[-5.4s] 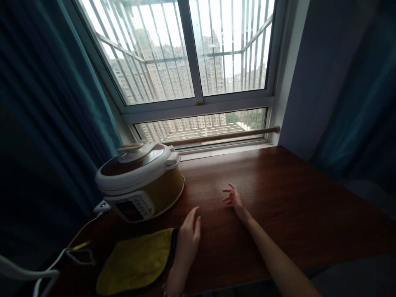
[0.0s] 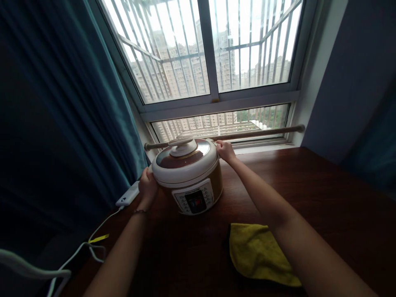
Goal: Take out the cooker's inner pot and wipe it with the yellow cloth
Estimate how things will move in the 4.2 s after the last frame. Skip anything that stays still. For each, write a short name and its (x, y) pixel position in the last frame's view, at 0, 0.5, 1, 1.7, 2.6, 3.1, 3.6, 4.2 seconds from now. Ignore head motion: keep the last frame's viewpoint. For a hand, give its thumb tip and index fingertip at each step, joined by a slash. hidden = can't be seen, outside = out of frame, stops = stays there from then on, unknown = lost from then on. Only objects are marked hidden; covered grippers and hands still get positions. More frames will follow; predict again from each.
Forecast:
white and gold cooker body: (193, 186) (207, 184) (211, 179) (225, 180) (233, 180) (237, 179) (240, 180) (242, 181)
round white-rimmed cooker lid: (184, 159) (203, 153) (208, 151) (220, 150) (229, 150) (234, 150) (237, 150) (239, 150)
right hand: (219, 145)/(215, 146) (234, 156)/(237, 153) (242, 145)/(240, 143) (248, 137)/(241, 138) (270, 143)/(262, 142) (271, 140)/(264, 138) (274, 139)/(267, 138) (280, 140)/(272, 141)

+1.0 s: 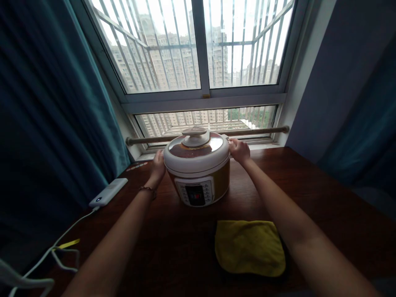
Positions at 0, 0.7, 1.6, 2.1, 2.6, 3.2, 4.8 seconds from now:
white and gold cooker body: (199, 177) (212, 178) (220, 178) (225, 177) (228, 178) stops
round white-rimmed cooker lid: (196, 148) (208, 148) (217, 148) (222, 149) (226, 148) stops
left hand: (162, 152)/(166, 150) (175, 165)/(169, 159) (181, 153)/(183, 148) (185, 156)/(184, 150) (188, 157)/(187, 151) (190, 156)/(191, 149) (190, 155)/(195, 152)
right hand: (231, 143)/(229, 141) (236, 136)/(230, 136) (257, 142)/(250, 141) (258, 139)/(252, 137) (261, 139)/(255, 137) (267, 139)/(260, 140) (273, 137)/(265, 139)

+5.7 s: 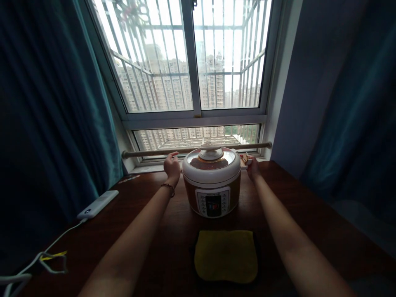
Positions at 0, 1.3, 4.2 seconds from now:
round white-rimmed cooker lid: (211, 163) (213, 163) (144, 225)
left hand: (177, 157)/(180, 153) (219, 148)/(216, 145) (113, 224)/(125, 215)
right hand: (250, 155)/(245, 156) (250, 155)/(246, 156) (180, 229)/(176, 236)

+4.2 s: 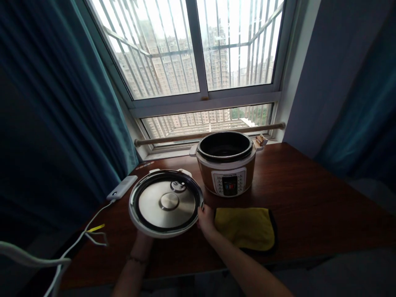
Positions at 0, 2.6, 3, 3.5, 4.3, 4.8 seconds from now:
yellow cloth with black trim: (245, 228) (238, 227) (239, 224) (241, 229) (271, 212) (261, 154)
round white-rimmed cooker lid: (166, 203) (149, 209) stops
left hand: (139, 202)/(149, 195) (217, 257)/(221, 242) (239, 248)/(238, 223) (230, 259)/(234, 231) (210, 229)/(214, 219) (197, 147)/(197, 154)
right hand: (199, 206)/(196, 212) (238, 242)/(232, 225) (248, 250)/(234, 229) (246, 237)/(237, 234) (278, 200)/(272, 202) (259, 134)/(259, 135)

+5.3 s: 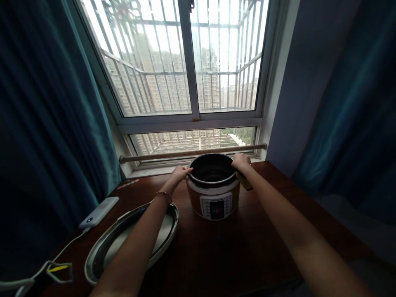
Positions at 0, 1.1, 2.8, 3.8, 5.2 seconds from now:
yellow cloth with black trim: (244, 179) (244, 178) hidden (326, 266) (293, 282)
black inner pot: (213, 169) (213, 169) (263, 203) (271, 249) (240, 265)
left hand: (193, 169)/(187, 175) (194, 170)/(188, 175) (205, 192)/(195, 208) (243, 253)/(237, 266) (204, 270)/(199, 288)

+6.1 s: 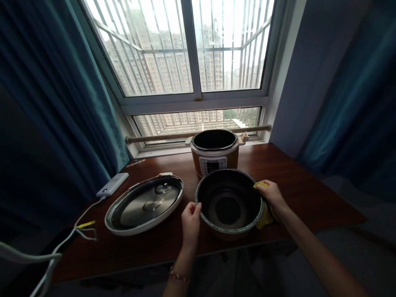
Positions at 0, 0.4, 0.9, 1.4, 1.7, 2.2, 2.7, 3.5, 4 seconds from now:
yellow cloth with black trim: (266, 213) (268, 216) (269, 222) (269, 221) (271, 215) (285, 193) (251, 206) stops
left hand: (201, 202)/(199, 212) (198, 205)/(196, 214) (194, 208)/(194, 220) (193, 224)/(193, 233) (201, 229)/(200, 237) (202, 222)/(200, 232) (205, 218)/(198, 231) (205, 218)/(199, 231) (204, 218)/(203, 227)
right hand: (255, 186)/(255, 187) (264, 188)/(262, 188) (282, 211)/(273, 205) (281, 212)/(274, 206) (278, 207)/(274, 201) (293, 206)/(285, 199) (253, 213)/(247, 209) stops

